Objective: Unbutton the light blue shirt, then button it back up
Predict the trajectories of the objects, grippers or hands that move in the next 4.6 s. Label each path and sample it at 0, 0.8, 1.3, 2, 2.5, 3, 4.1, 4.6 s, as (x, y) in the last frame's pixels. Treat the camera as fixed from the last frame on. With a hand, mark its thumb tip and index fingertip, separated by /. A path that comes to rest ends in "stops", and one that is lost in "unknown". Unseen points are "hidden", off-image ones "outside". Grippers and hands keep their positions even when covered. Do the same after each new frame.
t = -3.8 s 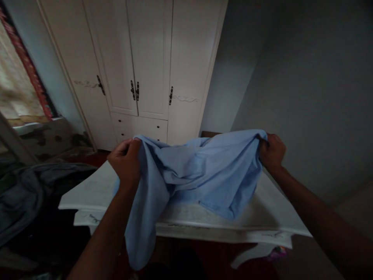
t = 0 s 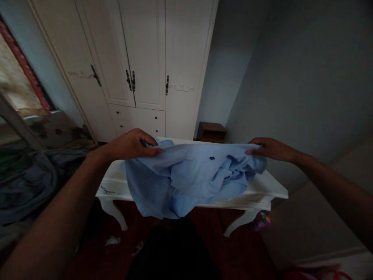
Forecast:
light blue button-up shirt: (192, 173) (194, 171) (306, 126) (185, 169) (190, 171) (187, 178) (184, 177) (184, 177)
left hand: (160, 153)/(156, 156) (148, 149)/(147, 147) outside (141, 68)/(136, 66) (164, 124)/(163, 123) (166, 138)/(161, 141) (156, 142)/(157, 140) (145, 164)/(142, 156)
right hand: (246, 153)/(248, 152) (255, 135)/(258, 140) unknown

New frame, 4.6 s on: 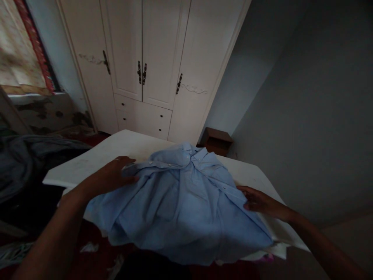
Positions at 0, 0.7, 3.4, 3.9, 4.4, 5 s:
light blue button-up shirt: (184, 202) (183, 205) (191, 199) (189, 198) stops
left hand: (137, 176)/(136, 163) (216, 241)/(209, 242) unknown
right hand: (244, 205)/(233, 191) (211, 212)/(210, 204) (276, 218)/(282, 224) (308, 172)/(308, 181) unknown

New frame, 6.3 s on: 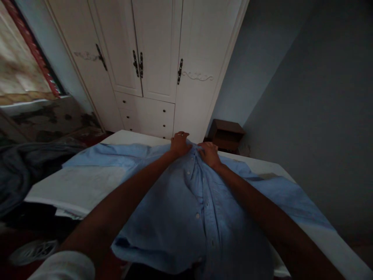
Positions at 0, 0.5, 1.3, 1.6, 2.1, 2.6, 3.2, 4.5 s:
light blue button-up shirt: (197, 204) (192, 208) (192, 206) (190, 215) (189, 237) (190, 253) (190, 258) (186, 234)
left hand: (191, 146)/(189, 135) (169, 251)/(165, 258) (168, 268)/(163, 264) outside outside outside outside outside/(166, 279)
right hand: (199, 149)/(197, 147) (208, 181)/(207, 177) outside outside/(207, 272) outside outside outside outside/(202, 269)

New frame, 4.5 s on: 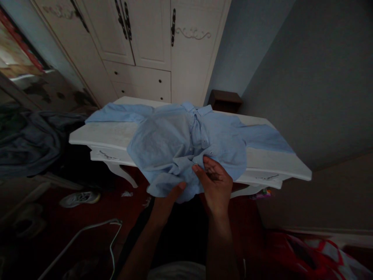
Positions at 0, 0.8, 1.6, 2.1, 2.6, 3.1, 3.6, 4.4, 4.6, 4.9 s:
left hand: (181, 182)/(178, 173) (193, 172)/(195, 165) (186, 172)/(188, 168) (193, 175)/(195, 172) (192, 175)/(195, 171) (194, 173)/(196, 171) (193, 170)/(194, 170) (188, 168)/(192, 168) (187, 169)/(193, 168) (193, 179)/(196, 169)
right hand: (195, 166)/(200, 159) (196, 166)/(200, 160) (205, 168)/(206, 159) (203, 172)/(206, 161) (200, 172)/(203, 161) (201, 173)/(204, 160) (202, 172)/(204, 160) (192, 170)/(188, 153) (192, 170)/(191, 153) (196, 174)/(197, 162)

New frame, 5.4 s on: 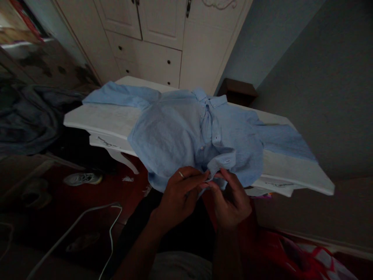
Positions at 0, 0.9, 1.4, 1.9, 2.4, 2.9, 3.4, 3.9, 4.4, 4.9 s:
left hand: (202, 185)/(214, 175) (194, 182)/(212, 177) (207, 183)/(209, 176) (200, 181)/(210, 180) (197, 179)/(208, 180) (201, 176)/(207, 177) (199, 182)/(209, 186) (200, 178)/(209, 181) (205, 179)/(209, 182) (201, 181)/(211, 185)
right hand: (210, 182)/(220, 171) (213, 181)/(205, 179) (213, 183)/(207, 180) (214, 185)/(207, 179) (213, 187)/(208, 180) (215, 180)/(208, 177) (218, 182)/(215, 187) (217, 180)/(212, 182) (221, 179)/(212, 184) (220, 183)/(212, 186)

